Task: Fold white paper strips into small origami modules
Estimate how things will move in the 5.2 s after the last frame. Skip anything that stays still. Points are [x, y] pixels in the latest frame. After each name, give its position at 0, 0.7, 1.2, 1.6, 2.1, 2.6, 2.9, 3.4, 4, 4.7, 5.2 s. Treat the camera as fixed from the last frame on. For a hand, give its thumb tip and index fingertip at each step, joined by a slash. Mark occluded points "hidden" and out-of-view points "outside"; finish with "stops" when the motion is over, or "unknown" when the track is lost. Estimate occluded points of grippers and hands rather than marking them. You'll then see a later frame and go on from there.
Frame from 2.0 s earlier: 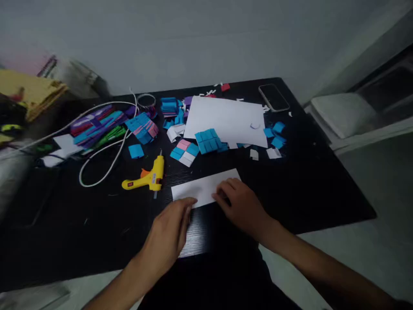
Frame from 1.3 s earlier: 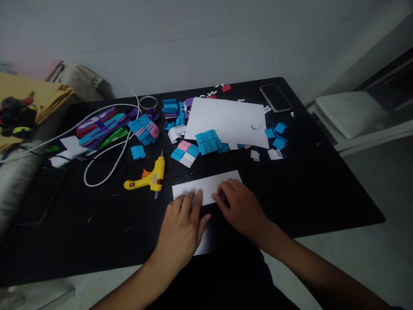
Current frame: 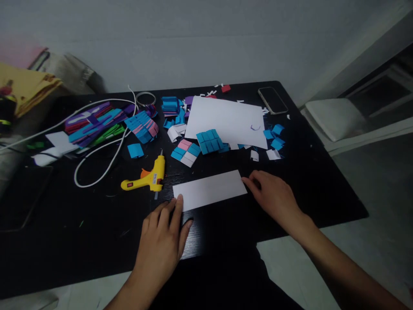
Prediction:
folded white paper strip: [210, 190] [210, 195] [196, 195] [201, 212] [195, 212] [193, 211] [193, 210] [188, 214] [185, 220] [180, 217] [175, 221]
left hand: [187, 219]/[182, 197] [181, 215]/[186, 200] [199, 176]/[196, 174] [186, 171]/[197, 184] [201, 183]/[204, 184] [193, 178]/[207, 179] [195, 181]/[208, 183] [211, 196]/[208, 200] [207, 185]/[205, 193] [199, 180]/[197, 187] [201, 184]/[200, 188]
right hand: [243, 178]/[253, 188] [220, 207]/[211, 203] [208, 191]/[208, 194] [206, 170]/[206, 173] [205, 179]/[208, 173] [206, 182]/[210, 170] [204, 183]/[207, 177] [205, 183]/[204, 183] [204, 184]/[204, 177] [205, 188]/[203, 176] [205, 190]/[202, 182]

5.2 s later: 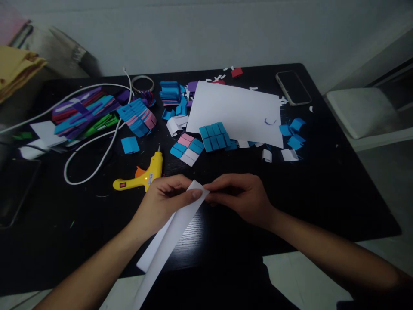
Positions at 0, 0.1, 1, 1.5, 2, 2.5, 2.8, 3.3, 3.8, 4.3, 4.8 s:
folded white paper strip: [168, 239] [169, 239] [171, 239] [178, 240] [182, 239] [180, 236] [178, 225] [178, 239] [179, 232] [185, 213] [208, 195]
left hand: [203, 191]/[201, 195] [202, 191]/[201, 196] [202, 195]/[201, 198] [202, 189]/[201, 199] [196, 185]/[201, 193] [199, 187]/[200, 193] [200, 187]/[198, 195] [208, 198]/[206, 206] [204, 199]/[201, 208] [200, 196]/[199, 203] [203, 198]/[206, 192]
right hand: [207, 200]/[204, 189] [206, 201]/[205, 190] [206, 203]/[205, 194] [204, 197]/[206, 199] [206, 195]/[208, 197] [208, 189]/[210, 192] [210, 186]/[213, 186] [203, 195]/[205, 191] [204, 194]/[208, 194] [211, 181]/[212, 184] [230, 184]/[230, 186]

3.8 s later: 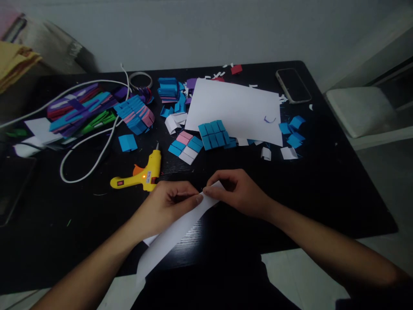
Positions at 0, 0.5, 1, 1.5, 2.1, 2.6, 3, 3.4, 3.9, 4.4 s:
folded white paper strip: [177, 230] [183, 211] [206, 194] [208, 192] [205, 193] [204, 193] stops
left hand: [202, 197]/[199, 207] [199, 194]/[198, 201] [201, 196]/[204, 190] [201, 191]/[207, 186] [197, 207]/[207, 196] [198, 208]/[206, 199] [198, 209]/[207, 200] [195, 216]/[206, 200] [192, 223]/[206, 202] [193, 222]/[207, 201]
right hand: [202, 192]/[206, 193] [209, 179]/[211, 182] [228, 182]/[228, 184] [229, 198]/[216, 193] [224, 201]/[216, 198] [225, 202]/[217, 201] [224, 203]/[218, 201] [221, 202]/[215, 197] [214, 209]/[211, 200] [222, 201]/[213, 195]

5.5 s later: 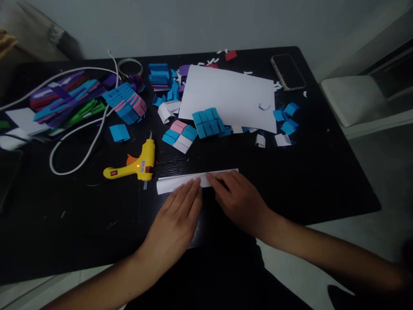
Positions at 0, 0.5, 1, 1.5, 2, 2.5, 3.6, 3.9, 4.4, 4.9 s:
folded white paper strip: [197, 180] [197, 181] [197, 182] [199, 187] [205, 205] [210, 206] [225, 210] stops
left hand: [188, 208]/[202, 189] [188, 207]/[202, 189] [181, 194]/[191, 183] [192, 151]/[187, 160] [204, 174]/[201, 179] [206, 180]/[203, 184] [196, 179]/[198, 170] [196, 180]/[199, 171] [196, 179]/[199, 172] [196, 175]/[197, 169]
right hand: [218, 186]/[207, 175] [218, 184]/[207, 173] [207, 183]/[203, 180] [198, 195]/[195, 179] [199, 164]/[202, 164] [201, 169]/[202, 168] [200, 176]/[200, 177] stops

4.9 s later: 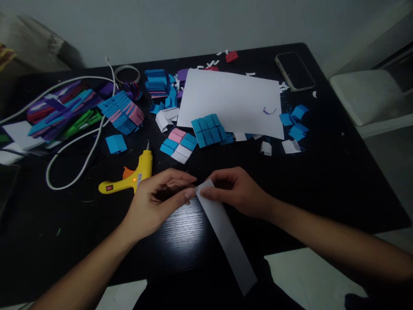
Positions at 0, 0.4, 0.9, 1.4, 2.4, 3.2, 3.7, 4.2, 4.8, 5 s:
folded white paper strip: [226, 235] [224, 234] [224, 233] [221, 221] [226, 228] [203, 194] [208, 192] stops
left hand: [196, 192]/[197, 184] [195, 192]/[195, 201] [193, 191]/[193, 200] [185, 184]/[184, 193] [192, 217]/[191, 220] [183, 204]/[192, 191] [194, 209]/[203, 197] [192, 213]/[205, 200] [194, 218]/[206, 199] [197, 219]/[208, 203]
right hand: [200, 196]/[201, 194] [199, 192]/[200, 194] [205, 177]/[211, 198] [198, 196]/[200, 199] [202, 223]/[204, 223] [225, 190]/[216, 191] [223, 198]/[215, 197] [221, 203]/[213, 205] [221, 197]/[216, 183] [223, 198]/[218, 183]

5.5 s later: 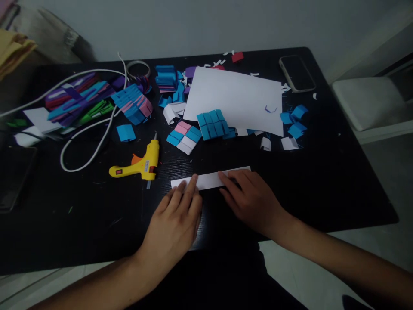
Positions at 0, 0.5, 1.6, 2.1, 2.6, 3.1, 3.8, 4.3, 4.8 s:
folded white paper strip: [210, 180] [209, 180] [211, 180] [205, 181] [206, 180] [209, 180] [201, 181] [209, 180] [207, 180]
left hand: [194, 208]/[198, 193] [193, 208]/[193, 194] [184, 209]/[187, 188] [180, 209]/[186, 190] [180, 207]/[186, 189] [182, 207]/[186, 189] [180, 209]/[185, 191] [183, 202]/[189, 185] [200, 174]/[194, 183]
right hand: [224, 187]/[220, 174] [225, 191]/[207, 174] [248, 177]/[248, 166] [227, 183]/[211, 174] [217, 195]/[212, 177] [239, 179]/[232, 173] [218, 170]/[220, 179] [234, 166]/[238, 177] [217, 175]/[219, 180]

